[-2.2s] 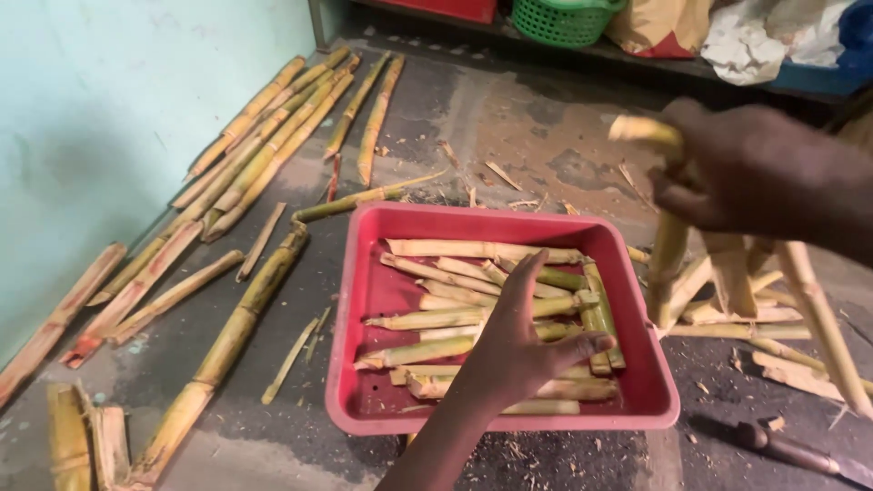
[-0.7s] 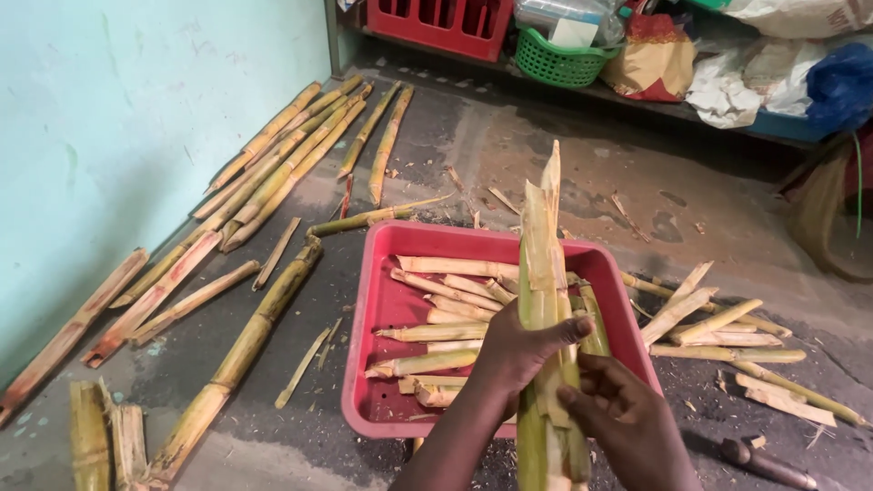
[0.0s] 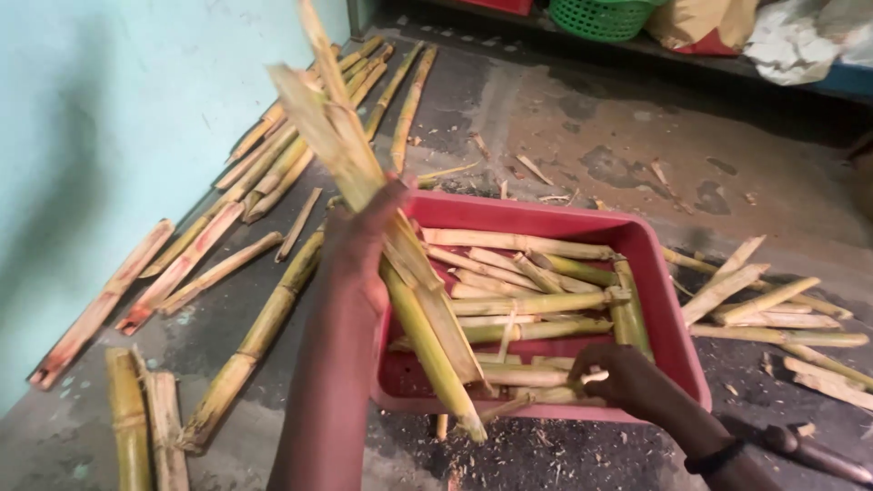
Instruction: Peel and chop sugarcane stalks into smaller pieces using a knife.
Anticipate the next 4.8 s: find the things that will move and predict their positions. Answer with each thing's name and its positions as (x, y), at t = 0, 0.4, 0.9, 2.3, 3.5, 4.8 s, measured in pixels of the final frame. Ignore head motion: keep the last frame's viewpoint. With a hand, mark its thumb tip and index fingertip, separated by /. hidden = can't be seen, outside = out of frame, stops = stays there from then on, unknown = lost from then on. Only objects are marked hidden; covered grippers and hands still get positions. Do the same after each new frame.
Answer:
bundle of split sugarcane strips: (382, 232) (365, 237) (373, 230) (401, 235) (408, 234) (422, 237)
short green sugarcane piece: (623, 325) (623, 325) (623, 325) (623, 325) (623, 325) (557, 353)
left hand: (416, 189)/(400, 185) (389, 178)/(376, 172) (402, 181)/(383, 174) (439, 195)/(417, 183) (447, 199)/(424, 188) (463, 206)/(443, 194)
right hand: (582, 384)/(578, 373) (544, 369)/(552, 361) (542, 383)/(535, 358) (577, 344)/(573, 337) (547, 363)/(541, 356) (575, 377)/(568, 352)

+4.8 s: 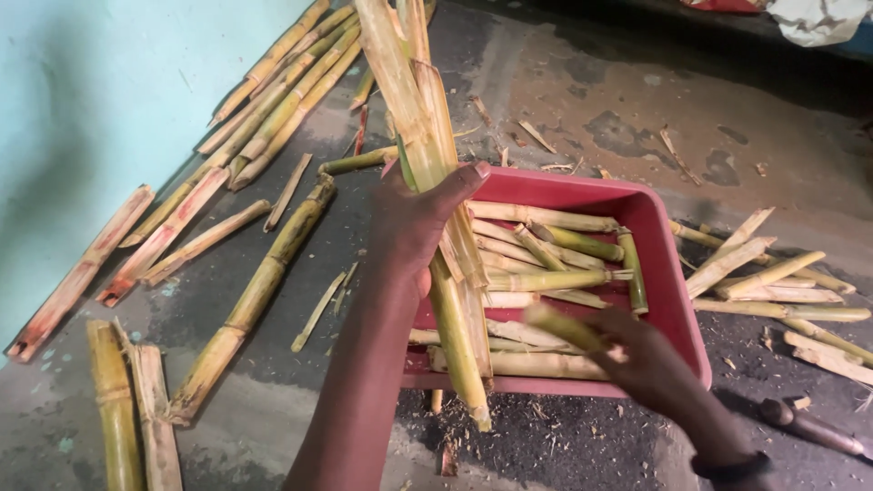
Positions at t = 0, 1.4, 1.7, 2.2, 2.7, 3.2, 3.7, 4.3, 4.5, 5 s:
short green sugarcane piece: (633, 273) (646, 292) hidden hidden hidden hidden hidden hidden hidden hidden
yellow-green sugarcane piece with frayed tip: (532, 281) (532, 281) (532, 281) (528, 284) (529, 275) (518, 342) (525, 340) stops
left hand: (481, 170)/(456, 157) (473, 164)/(440, 149) (497, 173)/(471, 164) (496, 169)/(469, 156) (489, 166)/(460, 153) (498, 173)/(469, 156) (489, 168)/(461, 156) (494, 169)/(464, 153) (496, 168)/(468, 154) (501, 172)/(472, 156)
right hand: (588, 353)/(581, 327) (639, 333)/(643, 319) (579, 340)/(558, 327) (554, 305)/(542, 277) (571, 310)/(563, 281) (546, 319)/(543, 305) (486, 307)/(493, 300) (531, 310)/(537, 283) (532, 316)/(533, 292) (520, 312)/(516, 301)

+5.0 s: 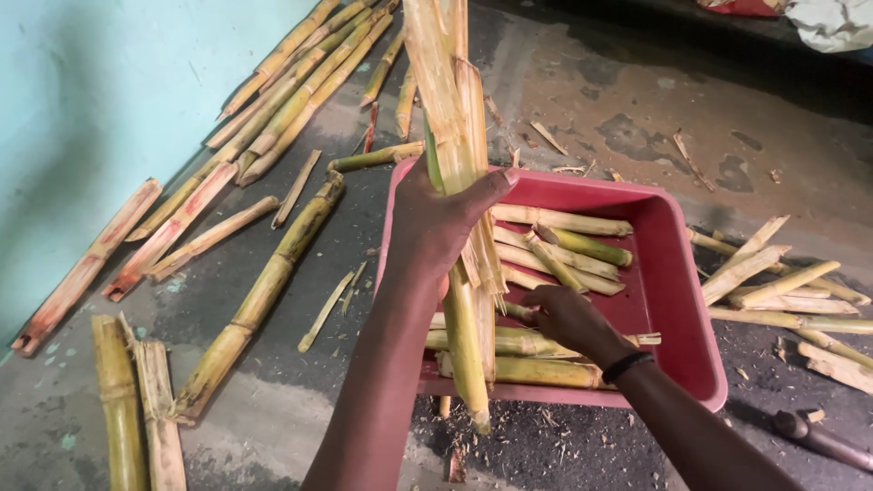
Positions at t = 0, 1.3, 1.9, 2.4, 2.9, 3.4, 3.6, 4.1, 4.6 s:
short tapered green sugarcane piece: (588, 245) (588, 245) (588, 245) (588, 245) (588, 245) (588, 245) (588, 245) (575, 266) (594, 476)
thin pale sugarcane strip: (552, 251) (552, 251) (552, 251) (552, 251) (552, 251) (560, 249) (534, 300) (551, 305) (551, 305)
pinkish sugarcane strip: hidden (541, 267) (541, 267) (533, 280) (533, 304) (533, 304) hidden hidden hidden
small green sugarcane sliver: (555, 263) (555, 263) (536, 307) (532, 311) hidden hidden hidden hidden hidden
left hand: (516, 175)/(486, 158) (516, 180)/(481, 158) (519, 178)/(489, 165) (519, 183)/(487, 169) (522, 183)/(489, 164) (523, 186)/(495, 177) (518, 183)/(490, 173) stops
right hand: (526, 318)/(522, 305) (542, 314)/(542, 303) (544, 313)/(545, 292) (552, 294)/(551, 282) (561, 315)/(550, 306) (552, 282)/(550, 254) (536, 298)/(531, 286) (587, 282)/(592, 267) (654, 364)/(636, 356)

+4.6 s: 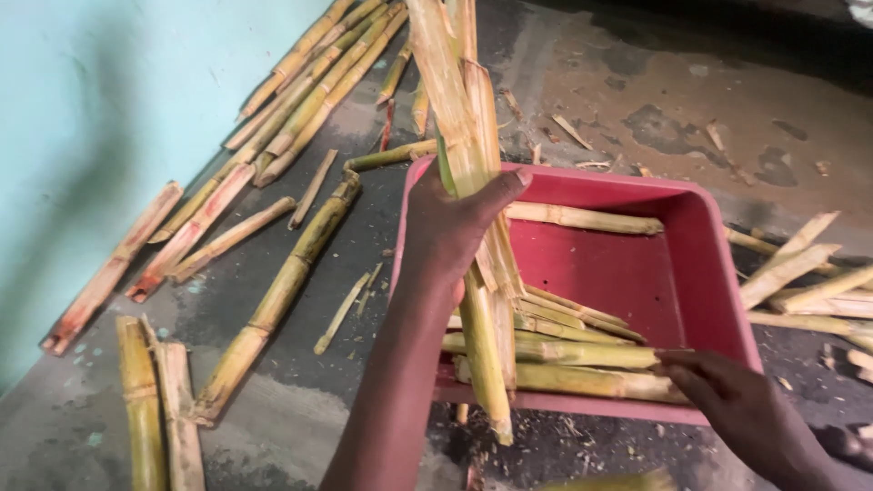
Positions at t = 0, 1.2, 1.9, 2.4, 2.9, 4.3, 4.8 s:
bundle of split sugarcane strips: (471, 207) (505, 228) (540, 275) (525, 258) (535, 260) (544, 264) (544, 264)
long pale peeled sugarcane piece: (566, 215) (549, 294) (573, 315) stops
left hand: (525, 180)/(497, 165) (557, 235)/(532, 199) (543, 291)/(553, 248) (537, 271)/(555, 241) (547, 273)/(546, 252) (510, 462)/(532, 438) unknown
right hand: (678, 368)/(659, 358) (579, 320)/(572, 296) (735, 351)/(725, 335) (750, 340)/(733, 331) (739, 340)/(718, 335) (773, 362)/(772, 346) (733, 304)/(723, 262)

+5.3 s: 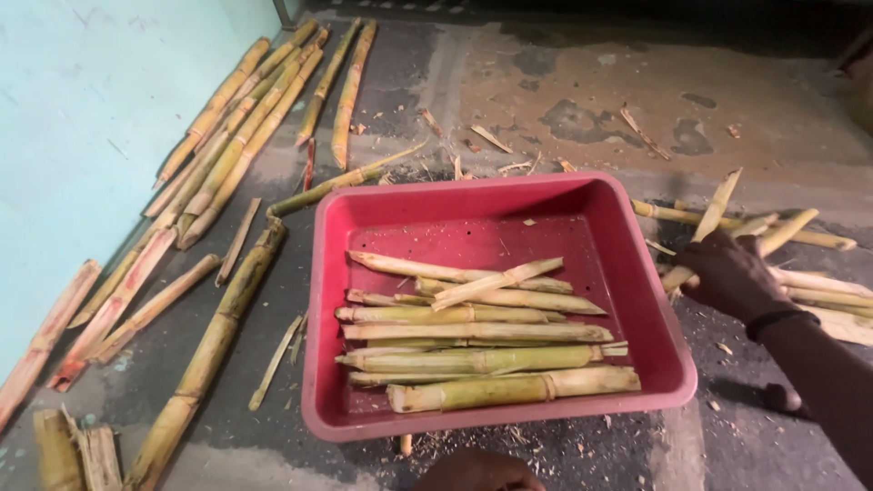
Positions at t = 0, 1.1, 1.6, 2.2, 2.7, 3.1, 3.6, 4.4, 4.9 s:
bunch of green-yellow sugarcane pieces: (757, 252) hidden hidden hidden (340, 306) (391, 332) (429, 312) (459, 355) (478, 348)

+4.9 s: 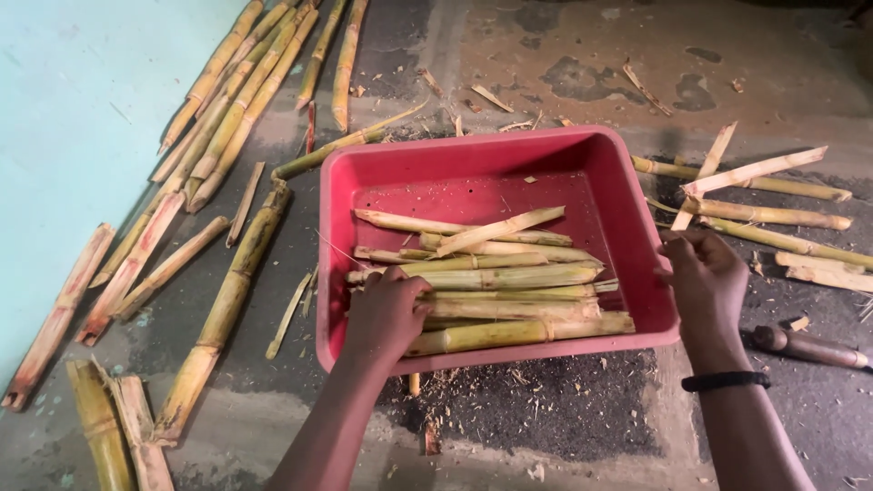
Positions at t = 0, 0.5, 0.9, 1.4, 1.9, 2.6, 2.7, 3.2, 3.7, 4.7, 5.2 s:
split yellow sugarcane piece: (704, 177) (704, 177) (704, 177) (701, 188) (861, 166) (480, 310) (485, 315) (491, 317) (493, 315) (507, 316) (507, 316)
left hand: (428, 308)/(425, 293) (415, 310)/(426, 295) (407, 301)/(422, 291) (434, 306)/(421, 276) (444, 281)/(435, 262) (405, 274)/(396, 283) (416, 304)/(399, 311) (405, 327)/(403, 313) (395, 315)/(403, 316) (423, 291)/(401, 307) (421, 303)/(402, 315)
right hand: (668, 241)/(661, 239) (754, 256)/(738, 254) (674, 254)/(690, 246) (696, 219)/(692, 229) (771, 241)/(735, 222) (560, 315)/(571, 282) (554, 319)/(565, 287) (554, 320)/(563, 302) (565, 322)/(572, 312) (770, 254)/(760, 219) (777, 250)/(766, 227)

